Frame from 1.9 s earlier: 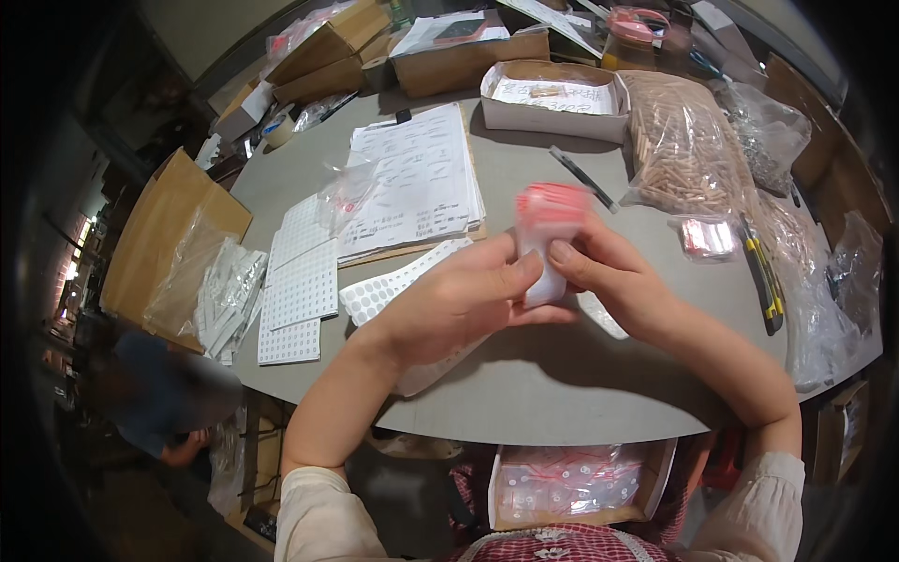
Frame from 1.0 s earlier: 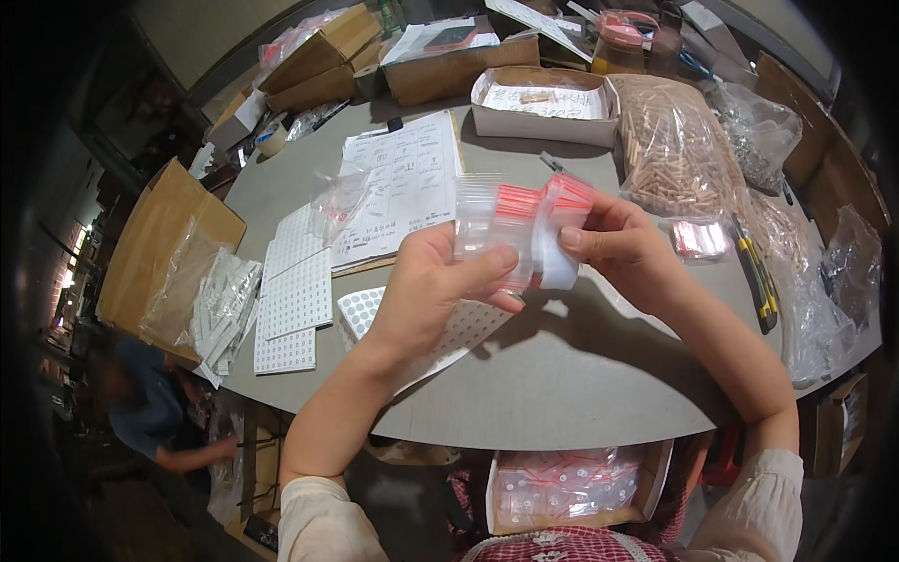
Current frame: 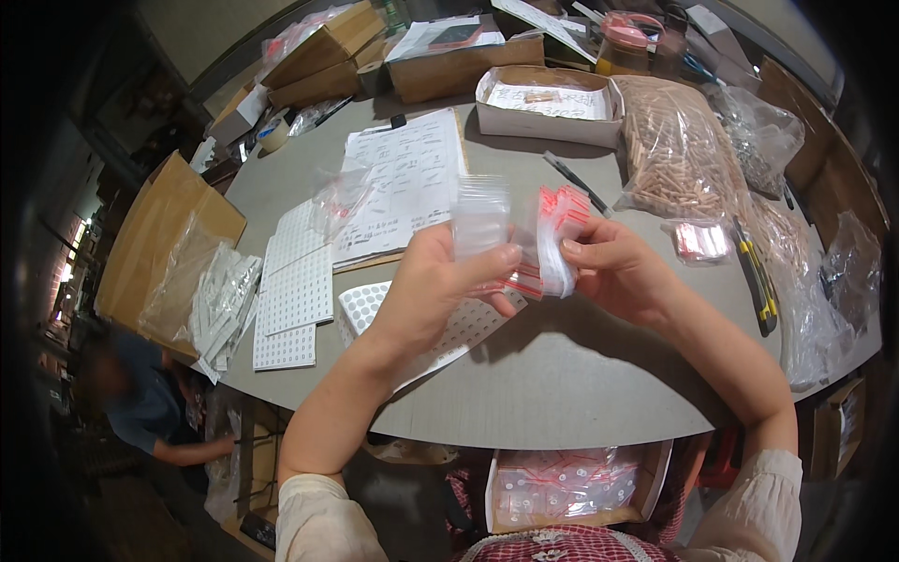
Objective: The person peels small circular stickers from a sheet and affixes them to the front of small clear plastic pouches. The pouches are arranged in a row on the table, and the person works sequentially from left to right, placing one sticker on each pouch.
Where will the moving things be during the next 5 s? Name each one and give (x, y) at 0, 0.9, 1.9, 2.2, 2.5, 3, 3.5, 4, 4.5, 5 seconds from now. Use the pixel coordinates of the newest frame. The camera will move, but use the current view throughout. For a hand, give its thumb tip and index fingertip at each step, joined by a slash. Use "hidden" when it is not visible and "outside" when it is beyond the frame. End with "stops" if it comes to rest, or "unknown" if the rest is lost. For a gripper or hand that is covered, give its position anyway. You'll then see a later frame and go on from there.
stack of clear red-striped zip pouches: (520, 242) (541, 270) (527, 290) (539, 284) (516, 278) (501, 259) (514, 262) (522, 278) stops
left hand: (519, 249)/(524, 243) (505, 283)/(537, 247) (550, 315)/(556, 285) (552, 292)/(563, 276) (542, 279)/(551, 260) (511, 243)/(530, 244) (471, 218)/(532, 232) (495, 219)/(547, 236) (546, 282)/(549, 264) (551, 286)/(550, 259)
right hand: (569, 246)/(532, 233) (566, 283)/(537, 252) (539, 262)/(547, 245) (549, 243)/(548, 242) (548, 246)/(546, 252) (589, 203)/(576, 181) (539, 308)/(526, 264) (526, 310)/(515, 253) (546, 250)/(557, 263) (552, 250)/(557, 254)

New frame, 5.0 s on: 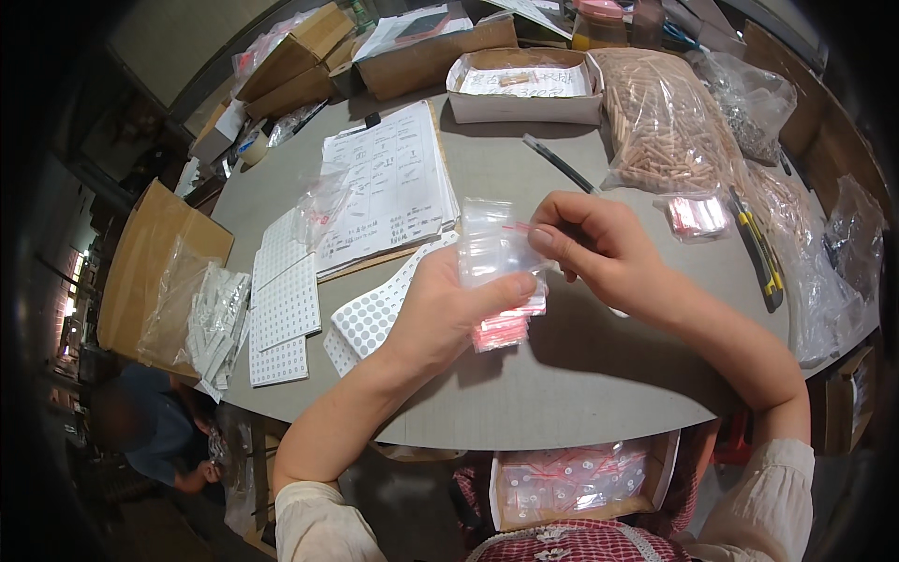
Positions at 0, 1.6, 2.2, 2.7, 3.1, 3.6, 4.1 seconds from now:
stack of clear red-striped zip pouches: (499, 275) (455, 264) (454, 253) (489, 268) (490, 268) (500, 264) (528, 253)
single clear red-striped zip pouch: (523, 250) (520, 256) (562, 154) hidden hidden hidden hidden
left hand: (532, 279)/(533, 249) (494, 253)/(491, 243) (485, 236)/(486, 226) (461, 209)/(506, 223) (455, 211)/(517, 231) (456, 196)/(547, 244) (520, 291)/(498, 209)
right hand: (533, 240)/(540, 243) (541, 232)/(539, 235) (581, 167)/(587, 153) (527, 282)/(528, 259) (513, 319)/(505, 283) (527, 291)/(512, 251) (548, 272)/(528, 230)

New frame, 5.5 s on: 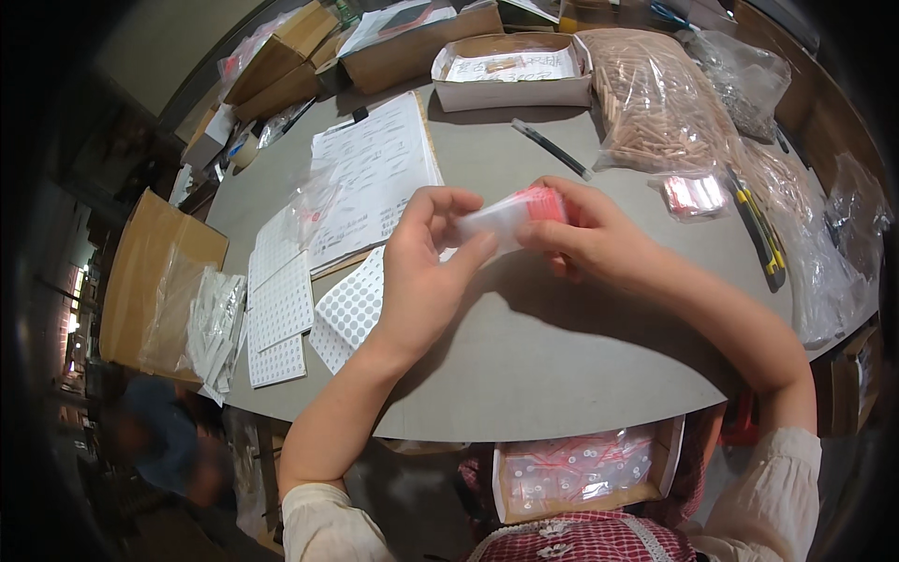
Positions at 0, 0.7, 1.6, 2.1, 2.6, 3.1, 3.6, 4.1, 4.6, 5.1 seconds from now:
stack of clear red-striped zip pouches: (508, 219) (482, 299) (424, 308) (414, 279) (463, 295) stops
white sheet of round letter stickers: (358, 303) (358, 303) (292, 410) (298, 490) (447, 450) (518, 442) (519, 437) (517, 417) (521, 419) (530, 421)
left hand: (486, 234)/(476, 196) (463, 193)/(532, 198) (239, 407)/(234, 341) (230, 466)/(221, 417) (366, 420)/(338, 369) (477, 419)/(458, 382) (483, 392)/(474, 383) (478, 373)/(476, 368) (472, 371)/(476, 358) (474, 371)/(475, 373)
right hand: (522, 235)/(525, 215) (510, 291)/(508, 258) (447, 282)/(429, 262) (434, 371)/(387, 309) (538, 426)/(499, 322) (562, 406)/(537, 362) (553, 371)/(542, 358) (593, 291)/(599, 287) (621, 284)/(625, 263) (604, 298)/(608, 278)

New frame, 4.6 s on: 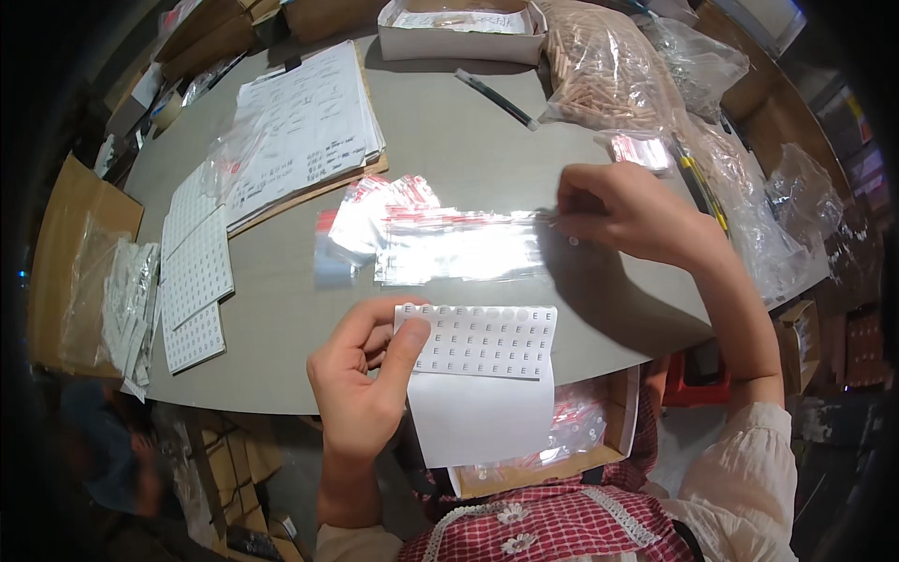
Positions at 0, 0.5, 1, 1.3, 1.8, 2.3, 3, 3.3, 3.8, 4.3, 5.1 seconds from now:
white sheet of round letter stickers: (479, 377) (490, 377) (493, 377) (493, 377) (497, 374) (494, 377) (496, 373) (493, 377) (492, 377) (490, 375) (481, 392)
single clear red-striped zip pouch: hidden hidden hidden hidden hidden hidden hidden (531, 247) (544, 218) (544, 197) (544, 216)
left hand: (414, 326)/(417, 312) (416, 327)/(417, 330) (423, 326)/(417, 338) (420, 326)/(417, 335) (418, 324)/(420, 330) (423, 326)/(421, 334) (421, 327)/(419, 334) (417, 327)/(416, 332) (415, 322)/(413, 330) (413, 323)/(412, 328) (377, 342)/(377, 337)
right hand: (570, 233)/(573, 212) (555, 244)/(558, 224) (533, 288)/(524, 273) (527, 244)/(529, 232) (502, 240)/(492, 221) (483, 312)/(479, 286) (502, 243)/(512, 227) (544, 233)/(561, 213) (544, 214)/(553, 211) (583, 207)/(569, 189) (576, 267)/(544, 221)

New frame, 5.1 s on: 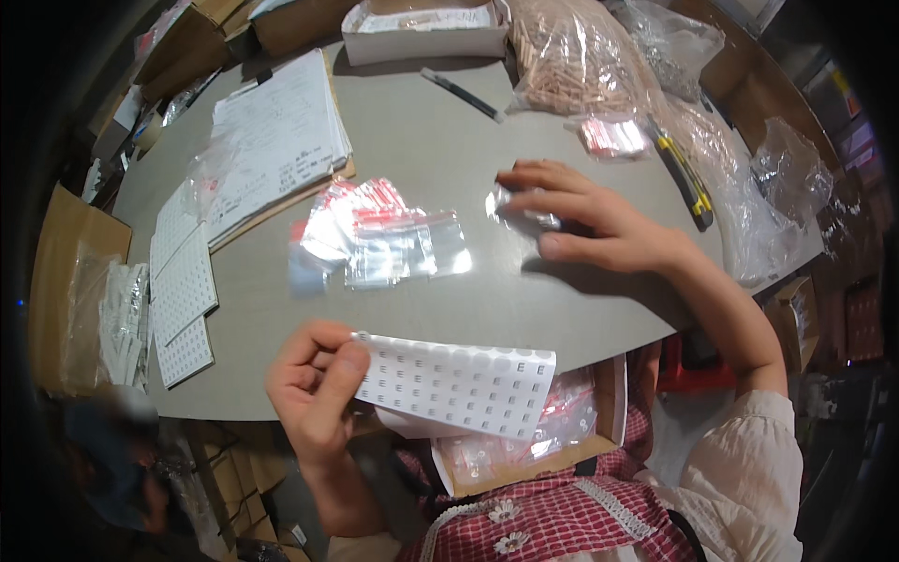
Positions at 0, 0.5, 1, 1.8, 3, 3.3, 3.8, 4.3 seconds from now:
white sheet of round letter stickers: (452, 389) (457, 392) (466, 404) (454, 375) (431, 377) (427, 372) stops
left hand: (348, 346)/(349, 341) (370, 353)/(367, 340) (399, 348)/(400, 343) (363, 343)/(362, 333) (385, 343)/(378, 334) (379, 331)/(378, 326) (381, 337)/(376, 330) (380, 342)/(374, 330)
right hand: (547, 257)/(512, 213) (589, 356)/(577, 358) (428, 348)/(433, 322) (513, 290)/(510, 271) (500, 307)/(470, 285) (445, 245)/(447, 235) (511, 229)/(549, 212) (453, 238)/(445, 215)

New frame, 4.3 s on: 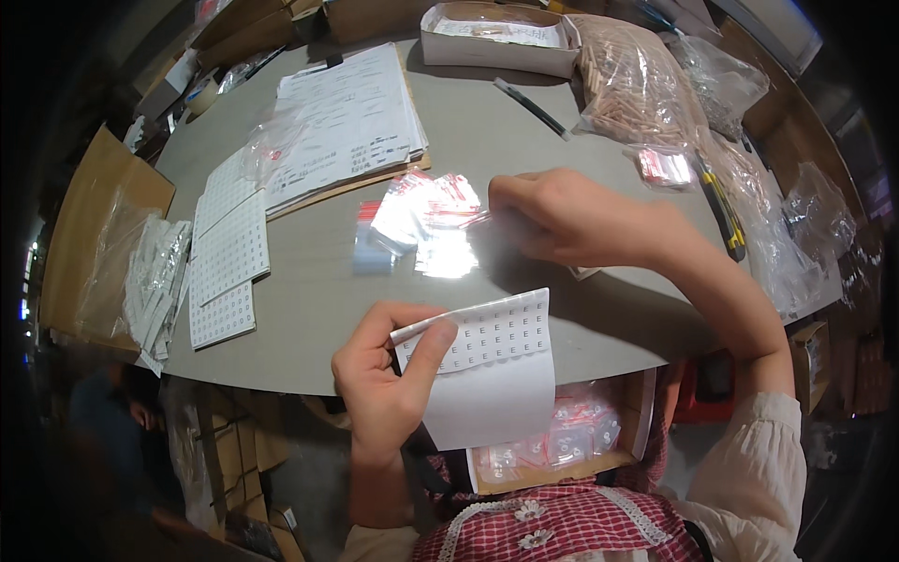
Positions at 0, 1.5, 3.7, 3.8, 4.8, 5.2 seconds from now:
white sheet of round letter stickers: (480, 365) (501, 375) (492, 355) (493, 356) (490, 370) (498, 393)
single clear red-striped zip pouch: hidden hidden hidden hidden (518, 219) (530, 237)
left hand: (443, 329)/(438, 318) (450, 333)/(447, 329) (445, 321)/(443, 308) (444, 320)/(443, 309) (438, 323)/(434, 321) (449, 351)/(443, 345)
right hand: (520, 241)/(515, 219) (551, 325)/(545, 322) (476, 215)/(466, 193) (473, 215)/(465, 191) (535, 214)/(519, 206) (625, 232)/(580, 188)

